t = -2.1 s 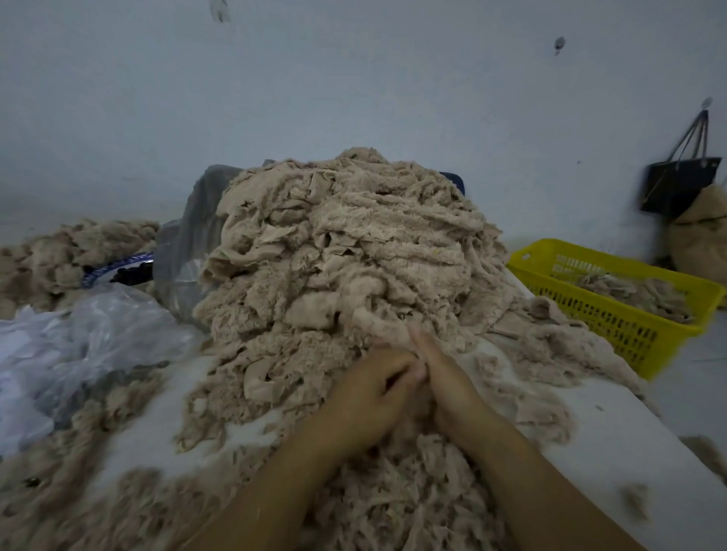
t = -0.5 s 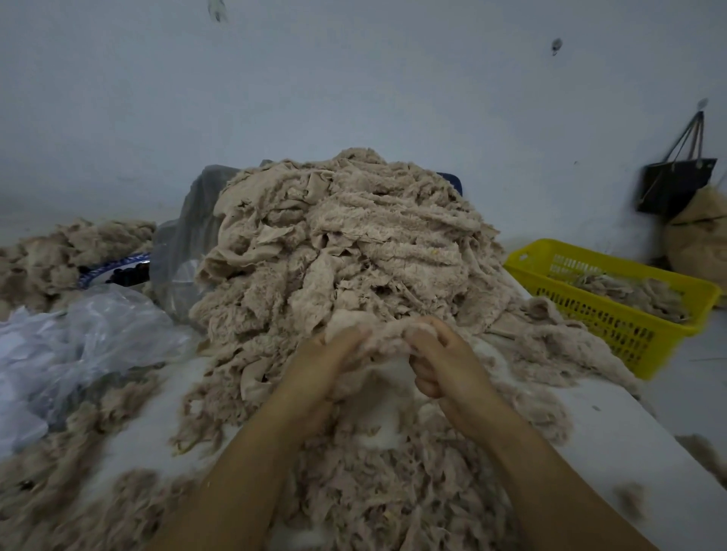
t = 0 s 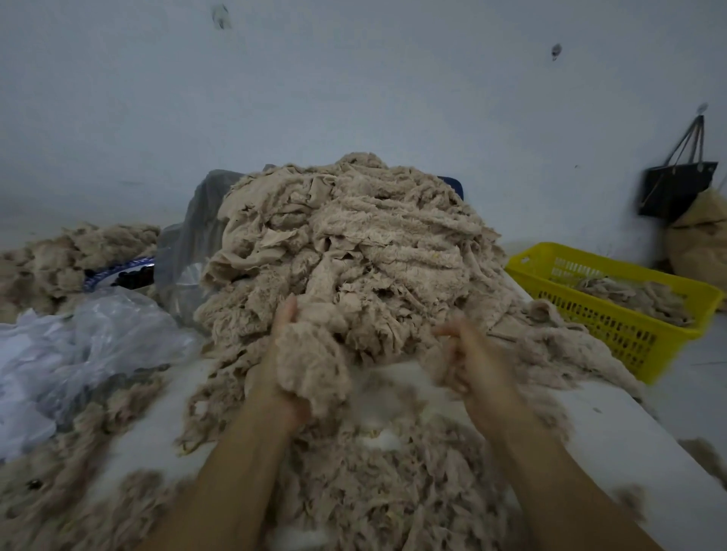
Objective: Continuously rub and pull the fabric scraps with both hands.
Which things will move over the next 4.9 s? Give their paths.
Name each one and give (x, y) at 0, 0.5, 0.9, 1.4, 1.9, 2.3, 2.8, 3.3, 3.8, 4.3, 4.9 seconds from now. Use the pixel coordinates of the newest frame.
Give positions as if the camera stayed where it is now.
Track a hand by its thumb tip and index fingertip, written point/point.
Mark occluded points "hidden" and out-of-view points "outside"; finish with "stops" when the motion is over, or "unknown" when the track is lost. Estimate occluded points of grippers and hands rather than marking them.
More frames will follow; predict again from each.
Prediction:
beige fluffy fabric scrap: (311, 364) (346, 371) (342, 358) (336, 343) (375, 364) (471, 312) hidden hidden hidden hidden hidden
long beige fabric scrap: hidden hidden hidden hidden hidden hidden (361, 317) (390, 359) (359, 342) (368, 328) (384, 343)
left hand: (297, 296)/(309, 302) (327, 361)/(326, 349) (325, 317)/(349, 321) (311, 308)/(339, 308) (364, 318)/(390, 331) (334, 312)/(349, 320) (377, 326)/(376, 336) (375, 332)/(391, 360) (296, 309)/(315, 310) (316, 320)/(330, 317) (251, 344)/(259, 332)
right hand: (453, 312)/(430, 332) (399, 349)/(381, 340) (415, 340)/(384, 367) (398, 347)/(396, 384) (350, 379)/(359, 334) (480, 306)/(456, 318) (416, 325)/(388, 341) (439, 310)/(406, 319) (467, 307)/(419, 329) (402, 331)/(402, 335) (481, 316)/(458, 337)

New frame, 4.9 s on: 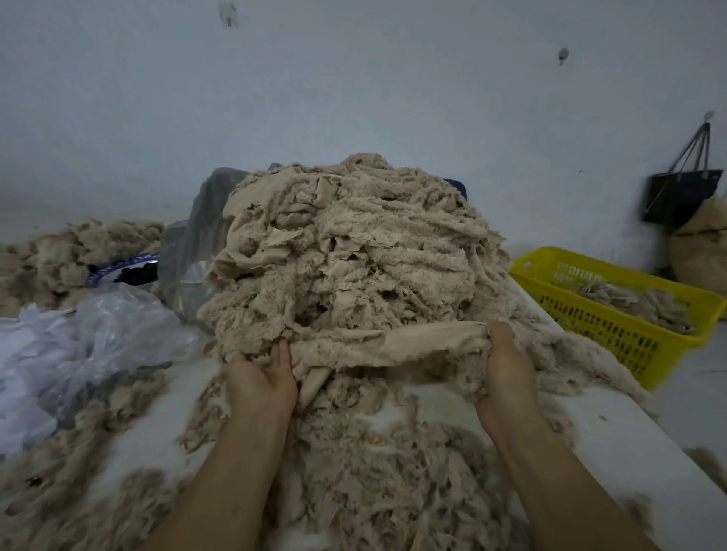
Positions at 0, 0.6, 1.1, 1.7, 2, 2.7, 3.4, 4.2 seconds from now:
long beige fabric scrap: (389, 345) (427, 356) (381, 352) (420, 354) (402, 361) (402, 362) (369, 348) (366, 345)
left hand: (254, 344)/(262, 331) (401, 330)/(421, 365) (356, 319)/(381, 318) (305, 304)/(351, 320) (400, 331)/(399, 338) (398, 338)/(407, 346) (356, 319)/(371, 322) (337, 310)/(363, 302)
right hand: (487, 320)/(463, 341) (430, 332)/(412, 353) (402, 326)/(386, 321) (418, 327)/(397, 344) (407, 328)/(385, 342) (419, 324)/(400, 328) (381, 348)/(387, 346) (436, 319)/(428, 333)

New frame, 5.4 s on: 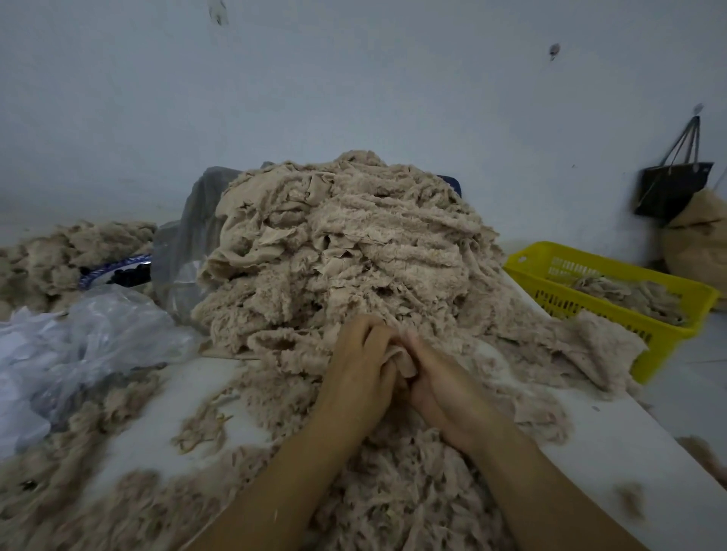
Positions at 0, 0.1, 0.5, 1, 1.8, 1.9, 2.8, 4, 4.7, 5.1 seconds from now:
wide beige plush fabric scrap: (392, 358) (381, 354) (380, 350) (386, 344) (375, 353) (375, 340) (361, 337) (386, 353) (384, 358) (415, 367)
left hand: (388, 352)/(392, 343) (385, 355)/(383, 330) (340, 355)/(347, 353) (291, 356)/(307, 356) (356, 313)/(392, 321) (352, 309)/(386, 308) (310, 300)/(325, 303) (339, 313)/(364, 318) (339, 317)/(356, 314) (428, 358)/(406, 327)
right hand: (405, 330)/(374, 342) (389, 336)/(366, 352) (411, 321)/(392, 342) (494, 309)/(484, 311) (411, 311)/(378, 315) (367, 340)/(359, 333) (419, 315)/(401, 323) (436, 351)/(418, 341) (440, 314)/(411, 327) (438, 313)/(410, 325)

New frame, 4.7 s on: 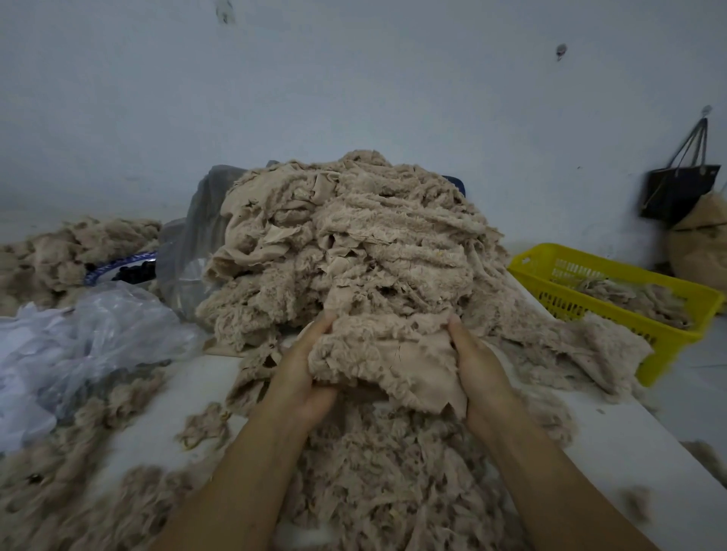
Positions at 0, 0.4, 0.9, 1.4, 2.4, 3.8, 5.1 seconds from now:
wide beige plush fabric scrap: (389, 358) (420, 367) (396, 364) (347, 345) (405, 380) (362, 343) hidden
left hand: (344, 317)/(360, 314) (433, 359)/(411, 327) (354, 328)/(374, 323) (333, 315)/(354, 313) (400, 337)/(417, 357) (347, 302)/(362, 299) (365, 339)/(368, 353)
right hand: (445, 315)/(416, 327) (443, 313)/(414, 325) (448, 323)/(429, 340) (427, 330)/(433, 363) (444, 325)/(449, 348) (388, 343)/(384, 360) (396, 365)/(400, 359)

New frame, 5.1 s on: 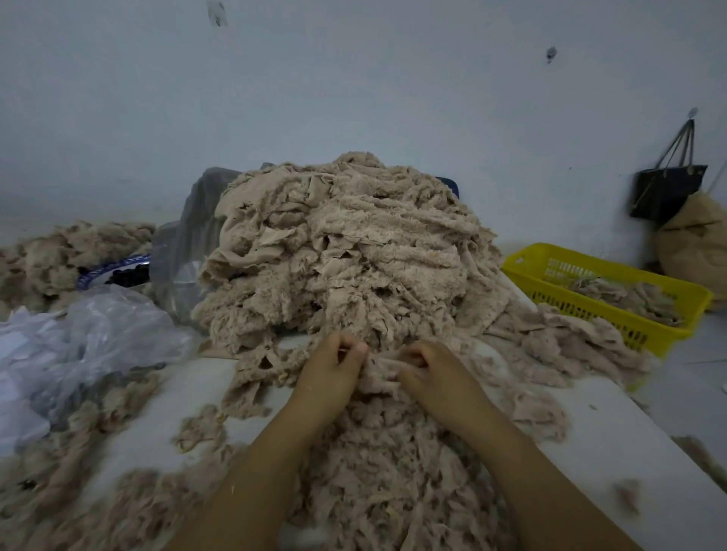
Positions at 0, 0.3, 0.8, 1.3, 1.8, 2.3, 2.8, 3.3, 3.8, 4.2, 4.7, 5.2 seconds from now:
small beige fabric scrap: (382, 370) (391, 349) (370, 335) (390, 353) (432, 331) (350, 365) (369, 356) (350, 344) (392, 351) (603, 313) hidden hidden
beige plush fabric strip: hidden hidden hidden hidden hidden hidden hidden (255, 375) (255, 375) (273, 368) (386, 366) (392, 346)
left hand: (361, 339)/(364, 353) (378, 328)/(380, 354) (322, 308)/(339, 304) (378, 325)/(386, 347) (353, 309)/(373, 338) (303, 306)/(331, 314) (370, 321)/(381, 332) (313, 306)/(336, 321) (362, 310)/(395, 327) (317, 348)/(302, 346) (379, 328)/(379, 361) (311, 311)/(316, 345)
right hand: (392, 365)/(396, 359) (399, 336)/(398, 344) (408, 351)/(405, 350) (396, 324)/(380, 326) (448, 304)/(435, 306) (397, 344)/(390, 350) (390, 338)/(384, 342) (404, 323)/(406, 363) (356, 359)/(347, 349) (505, 298)/(464, 308) (389, 338)/(385, 362) (463, 314)/(451, 305)

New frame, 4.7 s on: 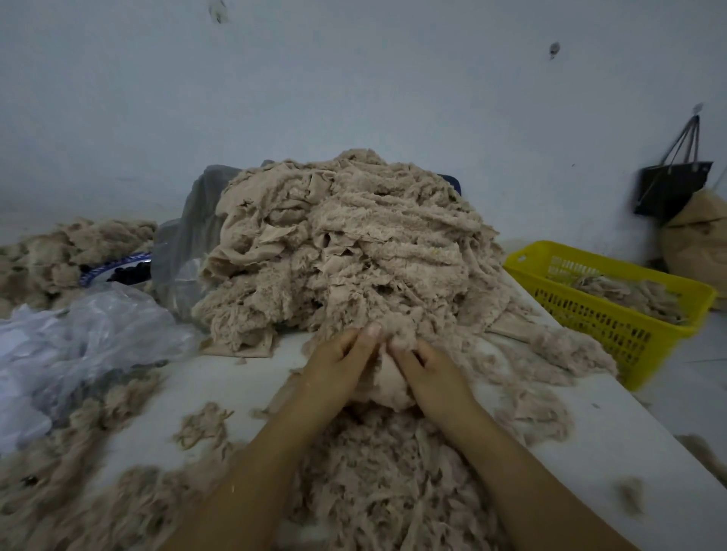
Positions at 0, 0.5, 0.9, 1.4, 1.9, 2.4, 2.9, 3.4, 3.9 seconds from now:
beige plush fabric strip: (386, 364) (392, 343) (440, 348) (393, 344) (361, 352) (337, 332) (373, 377) (339, 359) (335, 353)
left hand: (380, 326)/(379, 359) (312, 308)/(316, 343) (310, 300)/(317, 330) (371, 318)/(386, 323) (323, 300)/(352, 307) (290, 301)/(333, 295) (389, 328)/(394, 337) (303, 308)/(314, 313) (322, 304)/(351, 306)
right hand: (390, 335)/(386, 360) (464, 311)/(452, 302) (468, 315)/(461, 315) (420, 316)/(396, 360) (483, 311)/(465, 350) (370, 363)/(383, 375) (386, 336)/(390, 345) (437, 314)/(429, 349) (382, 352)/(389, 350)

